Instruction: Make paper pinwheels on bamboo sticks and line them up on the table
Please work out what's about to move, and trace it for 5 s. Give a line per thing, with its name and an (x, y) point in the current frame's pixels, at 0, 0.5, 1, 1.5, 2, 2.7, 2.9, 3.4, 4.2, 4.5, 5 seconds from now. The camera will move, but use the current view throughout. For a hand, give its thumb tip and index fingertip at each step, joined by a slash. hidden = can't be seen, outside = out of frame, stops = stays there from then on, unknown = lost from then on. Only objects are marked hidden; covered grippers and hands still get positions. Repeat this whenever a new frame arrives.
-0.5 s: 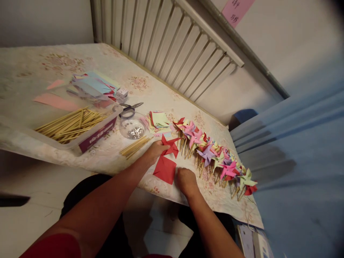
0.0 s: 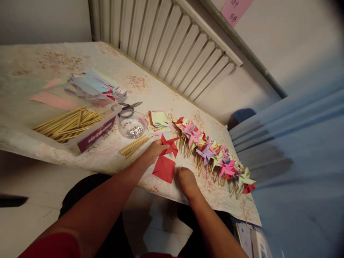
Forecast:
right hand: (180, 174)/(178, 174) (180, 175)/(178, 175) (180, 165)/(177, 168) (173, 149)/(171, 151) stops

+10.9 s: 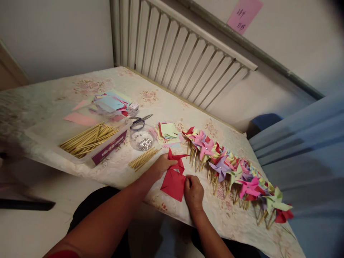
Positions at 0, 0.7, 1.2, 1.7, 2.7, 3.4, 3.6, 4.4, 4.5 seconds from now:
right hand: (188, 179)/(185, 178) (188, 179)/(185, 178) (188, 179)/(185, 178) (189, 179)/(186, 178) (174, 185)/(170, 185) (164, 190)/(160, 193) (163, 191)/(159, 193) (158, 190)/(151, 184) (157, 190)/(150, 181)

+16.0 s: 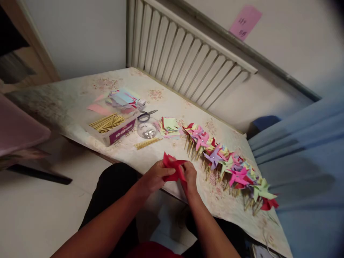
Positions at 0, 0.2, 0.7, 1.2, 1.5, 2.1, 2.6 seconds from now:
red paper pinwheel: (175, 170) (176, 178) (194, 202) (200, 215) (199, 214) (192, 213) (187, 213)
bamboo stick: hidden (191, 179) (212, 203) (216, 225) (211, 227) (207, 239) (203, 242)
left hand: (177, 172)/(179, 165) (178, 179)/(179, 174) (198, 205)/(197, 197) (205, 216)/(197, 212) (205, 217)/(197, 214) (198, 218)/(188, 213) (194, 219)/(181, 210)

